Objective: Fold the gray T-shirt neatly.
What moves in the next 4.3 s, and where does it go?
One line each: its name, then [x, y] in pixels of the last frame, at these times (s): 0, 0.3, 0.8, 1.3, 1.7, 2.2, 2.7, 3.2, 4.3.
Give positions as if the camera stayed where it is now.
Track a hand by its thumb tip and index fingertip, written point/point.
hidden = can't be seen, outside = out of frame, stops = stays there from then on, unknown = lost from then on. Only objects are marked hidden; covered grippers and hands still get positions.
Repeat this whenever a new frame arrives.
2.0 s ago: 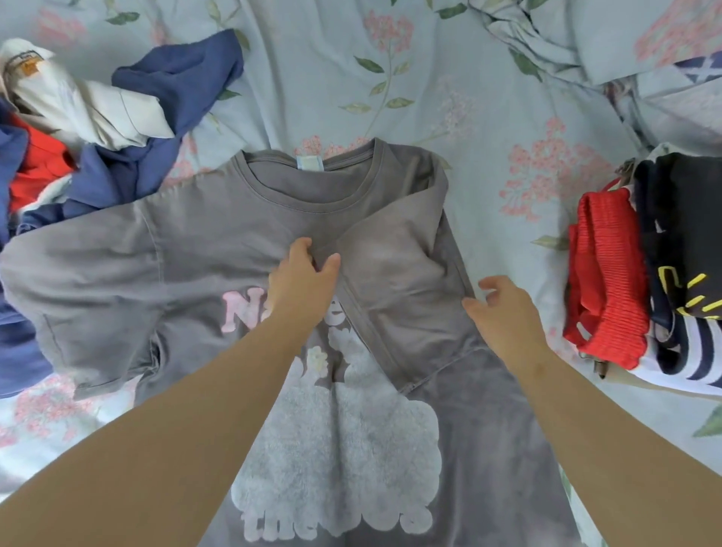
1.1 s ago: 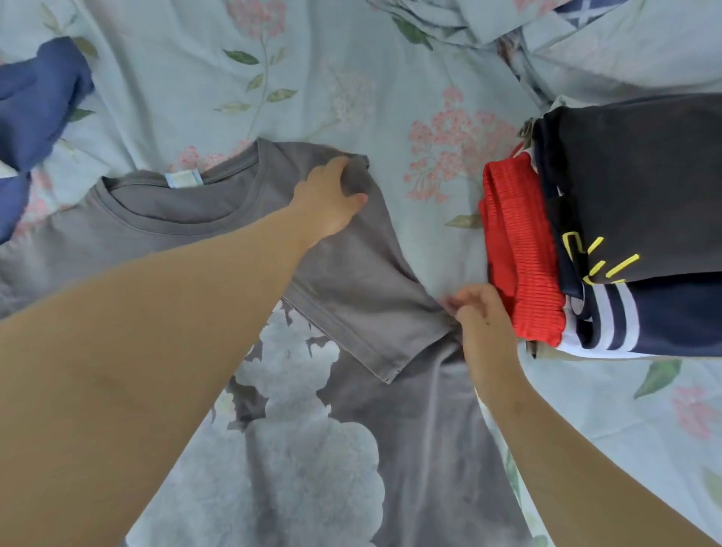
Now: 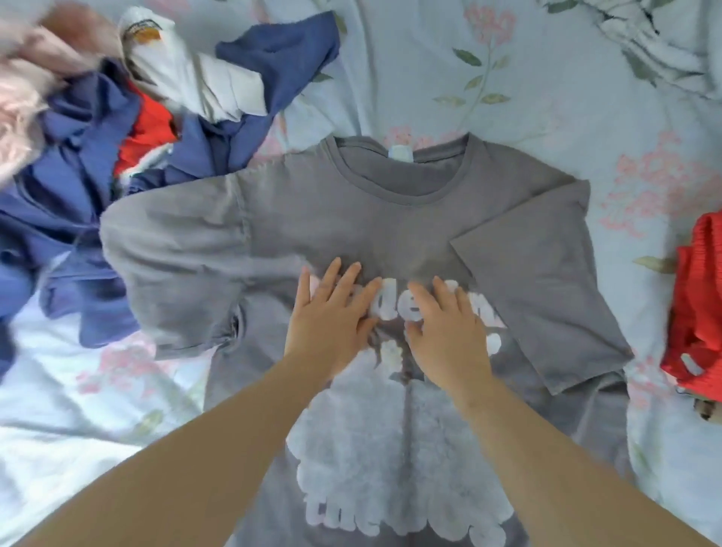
gray printed T-shirt: [389, 378] [389, 342] [394, 346] [373, 345] [415, 331] [418, 335] [386, 348] [388, 384] [408, 403]
left hand: [366, 318]/[360, 297] [244, 318]/[236, 286] [156, 267]/[158, 284] [265, 227]/[262, 175] [246, 252]/[238, 255] [289, 207]/[258, 189] [261, 210]/[215, 158] [281, 306]/[260, 301] outside
right hand: [408, 316]/[410, 277] [303, 323]/[310, 283] [300, 342]/[307, 294] [333, 298]/[340, 258] [350, 277]/[366, 302] [360, 282]/[367, 298] [360, 213]/[355, 213] [359, 304]/[364, 313] outside

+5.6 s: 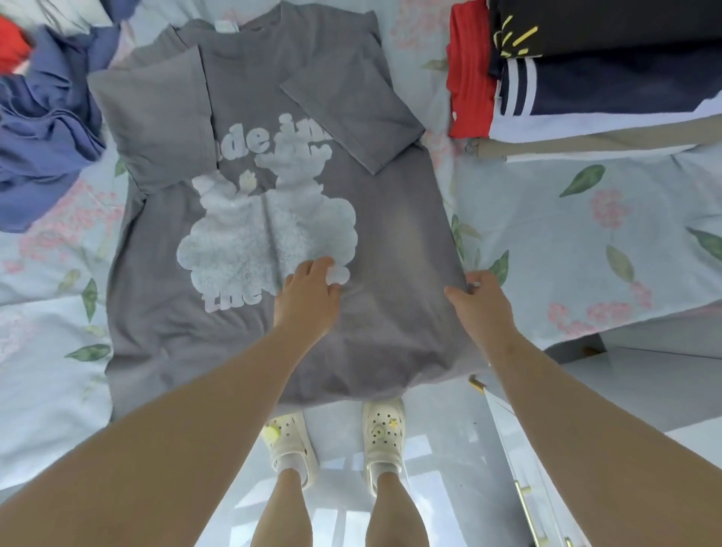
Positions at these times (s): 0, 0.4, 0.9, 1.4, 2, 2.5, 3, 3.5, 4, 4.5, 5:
gray printed T-shirt: [271, 209] [281, 194] [310, 211] [295, 186] [305, 214] [255, 204] [206, 223] [201, 232] [196, 243] [190, 250] [199, 250]
left hand: [330, 278]/[330, 255] [354, 153]/[367, 142] [396, 70]/[389, 56] [361, 21]/[365, 22] [371, 74]/[376, 63] [270, 43]/[269, 30] [126, 110]/[124, 66] [145, 212]/[128, 166] [120, 263]/[127, 254] [148, 326]/[147, 331] [128, 310]/[132, 309]
right hand: [449, 285]/[460, 275] [420, 229]/[430, 220] [405, 227]/[428, 224] [408, 230]/[434, 228] [407, 226]/[430, 224] [311, 217]/[305, 176] [139, 276]/[145, 231] [197, 319]/[213, 305] [156, 383]/[182, 372] [226, 399]/[214, 405] [272, 361]/[291, 334]

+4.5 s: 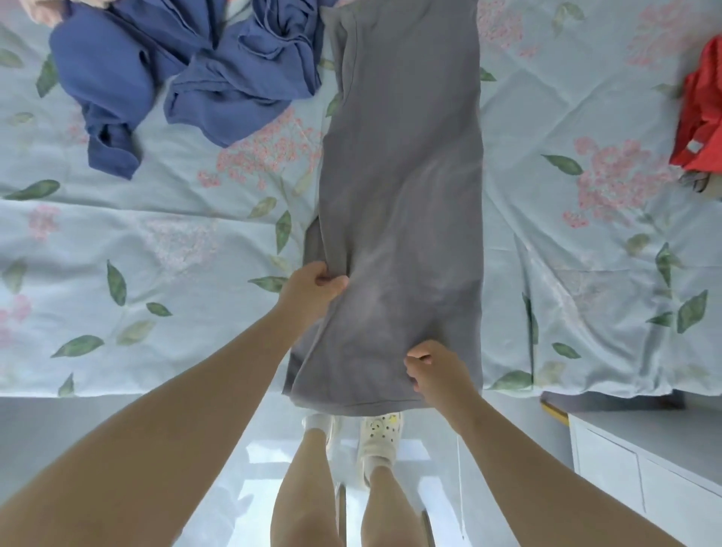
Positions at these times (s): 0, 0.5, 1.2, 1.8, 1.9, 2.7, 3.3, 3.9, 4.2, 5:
gray printed T-shirt: [400, 209] [400, 211] [399, 209] [413, 330] [408, 316] [416, 145] [400, 134] [398, 138] [396, 135] [395, 147]
left hand: [343, 273]/[334, 277] [321, 252]/[318, 252] [311, 303]/[307, 304] [289, 430]/[292, 404] [287, 423]/[287, 408] [284, 53]/[301, 34] [332, 173]/[300, 172] [356, 221]/[341, 210] [327, 216]/[313, 241] [341, 129]/[331, 144]
right hand: [410, 364]/[408, 367] [461, 338]/[475, 317] [478, 329]/[483, 351] [520, 484]/[501, 471] [535, 487]/[523, 481] [565, 100]/[580, 78] [482, 179]/[494, 184] [461, 212]/[475, 214] [475, 213]/[477, 221] [455, 148]/[463, 159]

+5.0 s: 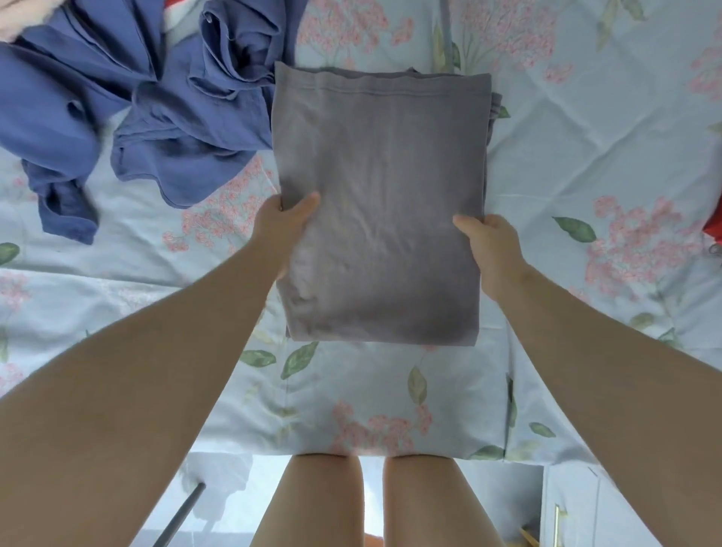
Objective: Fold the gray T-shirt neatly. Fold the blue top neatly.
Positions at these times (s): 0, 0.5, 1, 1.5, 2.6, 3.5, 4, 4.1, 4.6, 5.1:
gray printed T-shirt: [381, 206] [397, 192] [397, 200] [413, 234] [407, 329] outside outside outside outside outside
left hand: [317, 193]/[308, 201] [309, 120]/[295, 132] [331, 177]/[331, 176] [322, 259]/[323, 258] [356, 345]/[345, 333] outside outside outside outside [691, 351]/[656, 251]
right hand: [449, 215]/[458, 228] [489, 140]/[496, 145] [476, 196]/[473, 191] [552, 286]/[555, 281] [497, 340]/[498, 334] outside outside outside outside outside

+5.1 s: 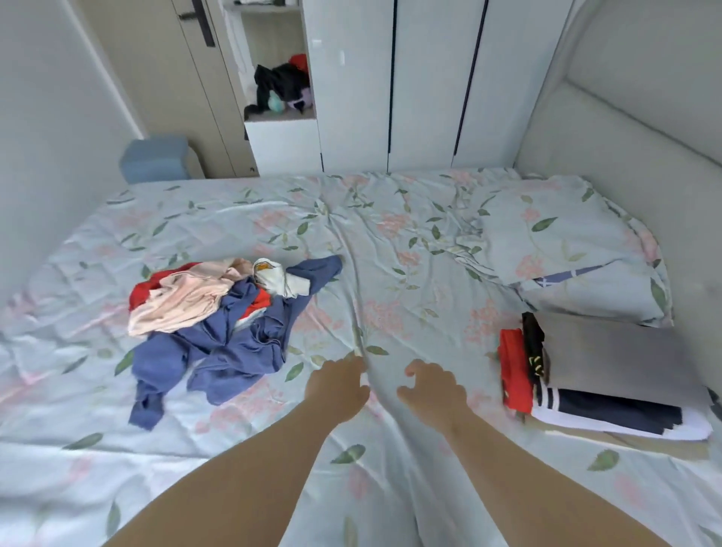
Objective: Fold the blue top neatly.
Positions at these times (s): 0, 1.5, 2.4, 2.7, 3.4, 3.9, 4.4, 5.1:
blue embroidered top: [257, 338] [257, 338] [226, 315] [215, 312] [214, 339] [229, 318] [199, 261] [234, 356]
left hand: [366, 377]/[364, 361] [194, 401]/[201, 393] [176, 332]/[178, 327] [155, 284]/[157, 274] [133, 270]/[134, 248] [92, 238]/[103, 234] outside [97, 259]/[95, 264]
right hand: [406, 384]/[407, 368] [227, 406]/[241, 401] [207, 368]/[219, 359] [160, 333]/[174, 319] [218, 311]/[214, 322] [282, 322]/[280, 322] [252, 191]/[229, 193] [279, 248]/[274, 261]

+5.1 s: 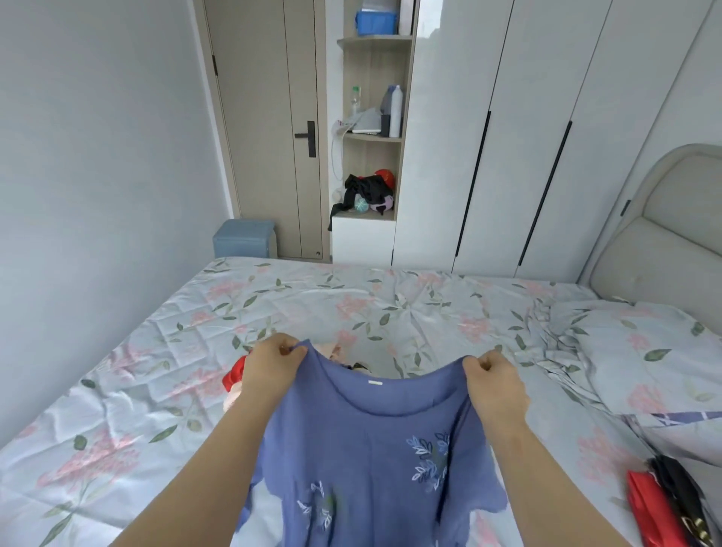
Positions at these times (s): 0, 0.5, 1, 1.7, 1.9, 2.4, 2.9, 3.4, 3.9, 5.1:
blue embroidered top: [378, 462] [371, 444] [382, 473] [533, 472] [517, 524] outside outside [470, 507] [489, 448] [508, 479]
left hand: [300, 345]/[301, 351] [283, 312]/[285, 320] [344, 360]/[343, 368] [496, 331]/[501, 341] [506, 393]/[504, 404] [527, 501]/[528, 517] [513, 503]/[530, 498] [489, 415]/[494, 409] [502, 387]/[500, 357] [493, 437]/[481, 435]
right hand: [472, 360]/[476, 375] [455, 336]/[464, 347] [473, 391]/[491, 407] outside [675, 477]/[684, 508] [566, 534]/[567, 546] [542, 510]/[536, 492] [531, 418]/[538, 429] [571, 319]/[584, 346] [598, 359]/[604, 385]

